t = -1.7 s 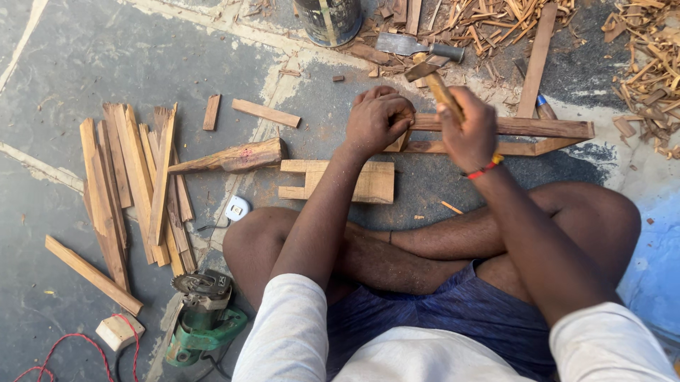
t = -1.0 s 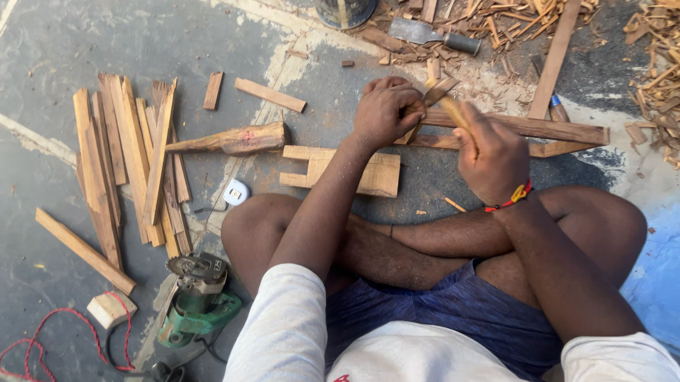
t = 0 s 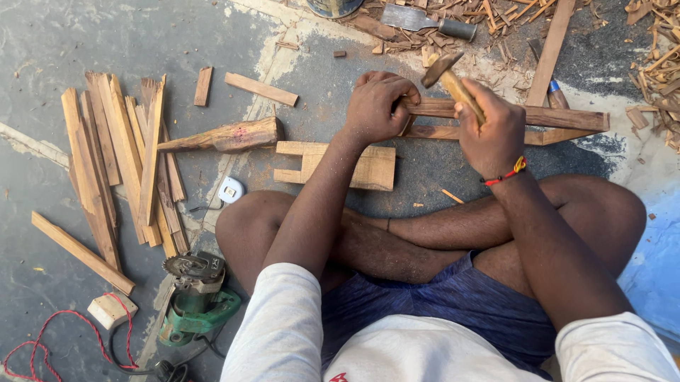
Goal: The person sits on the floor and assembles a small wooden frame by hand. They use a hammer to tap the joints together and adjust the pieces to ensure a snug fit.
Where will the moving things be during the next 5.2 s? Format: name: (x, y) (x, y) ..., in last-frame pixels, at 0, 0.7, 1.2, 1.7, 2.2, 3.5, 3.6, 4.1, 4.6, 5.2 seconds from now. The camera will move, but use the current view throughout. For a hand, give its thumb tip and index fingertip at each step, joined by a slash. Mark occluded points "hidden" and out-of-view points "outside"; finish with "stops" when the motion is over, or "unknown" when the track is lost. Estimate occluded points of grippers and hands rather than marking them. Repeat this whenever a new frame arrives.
wooden-handled hammer: (454, 85) (454, 76) (443, 105) (442, 103) (457, 71) stops
short wooden crosspiece: (404, 126) (404, 126) (404, 126) (404, 126) (404, 126) (388, 123) (387, 124) (395, 119) (397, 120) (414, 92)
left hand: (400, 107)/(412, 99) (414, 103)/(413, 97) (412, 104)/(410, 102) (410, 106)/(407, 103) (413, 105)/(410, 104) (402, 141)/(395, 137) (402, 139)/(394, 132) (407, 128)/(402, 126) (404, 125)/(389, 133) (405, 116)/(403, 97)
right hand: (461, 101)/(465, 78) (461, 92)/(464, 72) (455, 121)/(459, 99) (451, 122)/(455, 93) (466, 84)/(469, 63) (463, 87)/(466, 71) stops

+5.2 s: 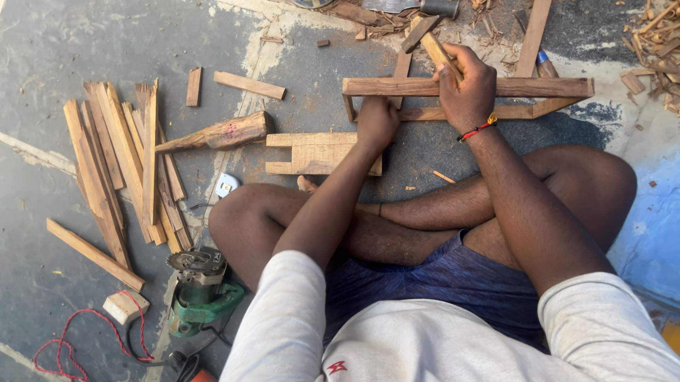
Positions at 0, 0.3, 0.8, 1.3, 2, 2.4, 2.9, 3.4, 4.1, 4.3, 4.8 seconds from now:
short wooden crosspiece: (401, 72) (406, 66) hidden hidden (390, 97) (385, 97) (393, 96) stops
left hand: (392, 98)/(390, 78) (412, 74)/(398, 66) (406, 94)/(406, 77) (411, 94)/(407, 90) (410, 98)/(405, 89) (401, 109)/(389, 103) (380, 104)/(384, 98) (382, 103)/(385, 94) (385, 104)/(387, 88) (389, 111)/(386, 89) (390, 109)/(388, 88)

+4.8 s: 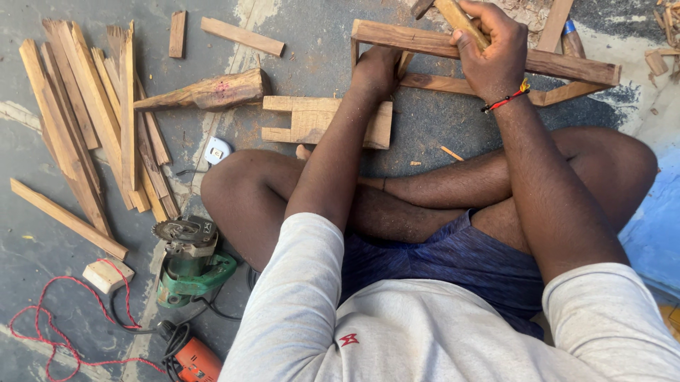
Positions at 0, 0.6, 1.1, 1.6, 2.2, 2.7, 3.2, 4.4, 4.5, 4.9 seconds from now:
left hand: (397, 75)/(397, 51) (398, 79)/(399, 50) (397, 79)/(396, 55) (398, 80)/(397, 55) (419, 64)/(415, 25) (416, 59)/(408, 41) (416, 62)/(408, 45) (417, 56)/(409, 53) (417, 56)/(409, 54) (414, 56)/(408, 59)

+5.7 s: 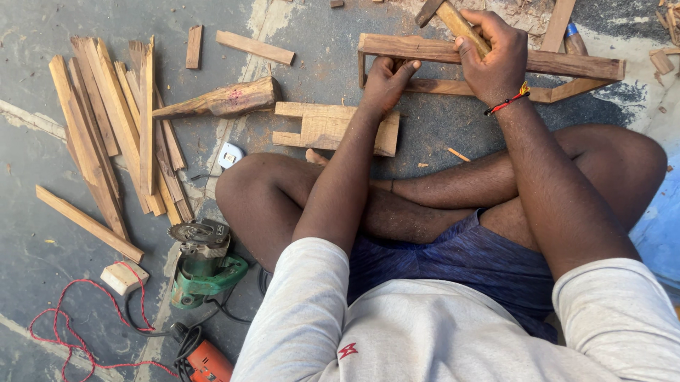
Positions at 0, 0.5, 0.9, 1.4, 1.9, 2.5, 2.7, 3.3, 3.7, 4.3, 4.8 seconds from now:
wooden-handled hammer: (454, 22) (455, 22) (452, 21) (452, 21) (454, 22) (455, 24) (454, 24) (455, 24) (450, 20) (460, 23) (430, 46)
short wooden crosspiece: (398, 66) (398, 65) (396, 66) (396, 68) (396, 69) (396, 70) (396, 70) (397, 80) stops
left hand: (418, 63)/(410, 70) (418, 63)/(412, 65) (417, 63)/(413, 66) (418, 65)/(414, 62) (419, 67)/(414, 65) (420, 65)/(414, 68) (421, 65)/(414, 70) (388, 64)/(388, 61) (379, 20)/(385, 19) (380, 30)/(385, 35) (378, 30)/(382, 37)
right hand: (462, 35)/(464, 12) (463, 35)/(465, 16) (461, 35)/(462, 18) (462, 35)/(461, 15) (463, 34)/(463, 18) (463, 34)/(463, 18) (463, 36)/(462, 19) (461, 35)/(464, 13) (458, 35)/(461, 12) (466, 44)/(476, 12) (441, 68)/(443, 36)

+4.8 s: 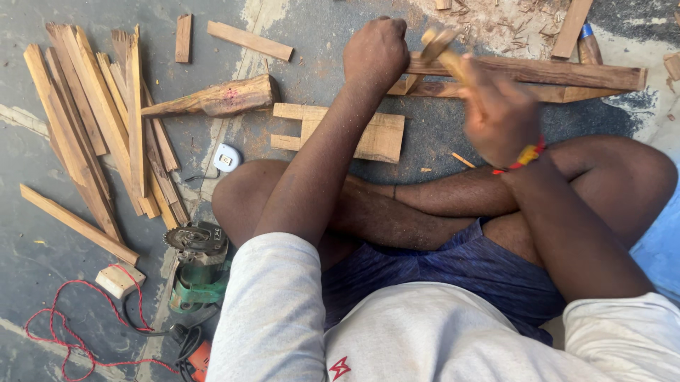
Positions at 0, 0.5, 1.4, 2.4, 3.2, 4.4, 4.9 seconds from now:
wooden-handled hammer: (452, 63) (487, 43) (490, 5) outside outside outside outside
long wooden frame: (501, 80) (499, 77) (497, 79) (487, 68) (499, 74) stops
left hand: (392, 36)/(396, 43) (392, 35)/(396, 42) (396, 36)/(400, 28) (445, 52)/(464, 42) (489, 10)/(494, 6) (503, 31)/(508, 30) (493, 34)/(496, 36)
right hand: (463, 85)/(467, 53) (489, 67)/(508, 34) (496, 28)/(502, 1) (479, 21)/outside (511, 22)/outside stops

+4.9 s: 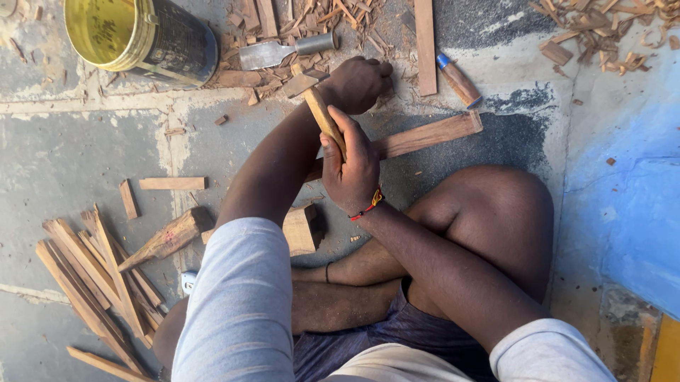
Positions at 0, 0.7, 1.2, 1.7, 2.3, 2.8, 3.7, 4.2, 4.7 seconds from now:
wooden-handled hammer: (320, 109) (326, 110) (313, 115) (311, 119) (280, 186) (279, 183) (310, 128) (311, 131) (317, 122)
long wooden frame: (370, 152) (370, 152) (369, 149) (370, 147) (371, 144) (370, 145) (381, 137) (377, 139) (379, 132)
short wooden crosspiece: (298, 182) (298, 182) (298, 182) (298, 182) (298, 182) (298, 182) (298, 182) (321, 152) (340, 127)
left hand: (378, 88)/(383, 86) (265, 167)/(265, 164) (272, 177)/(270, 177) (273, 174)/(271, 175) (276, 171)/(254, 157) (274, 166)/(253, 157) (254, 177)/(241, 163) (318, 164)/(315, 143) (318, 129)/(310, 113)
right hand: (325, 136)/(333, 108) (338, 131)/(340, 108) (323, 136)/(326, 111) (320, 135)/(320, 114) (312, 198)/(290, 185) (308, 194)/(287, 188) (329, 140)/(317, 122) (333, 141)/(318, 124) (339, 132)/(324, 112)

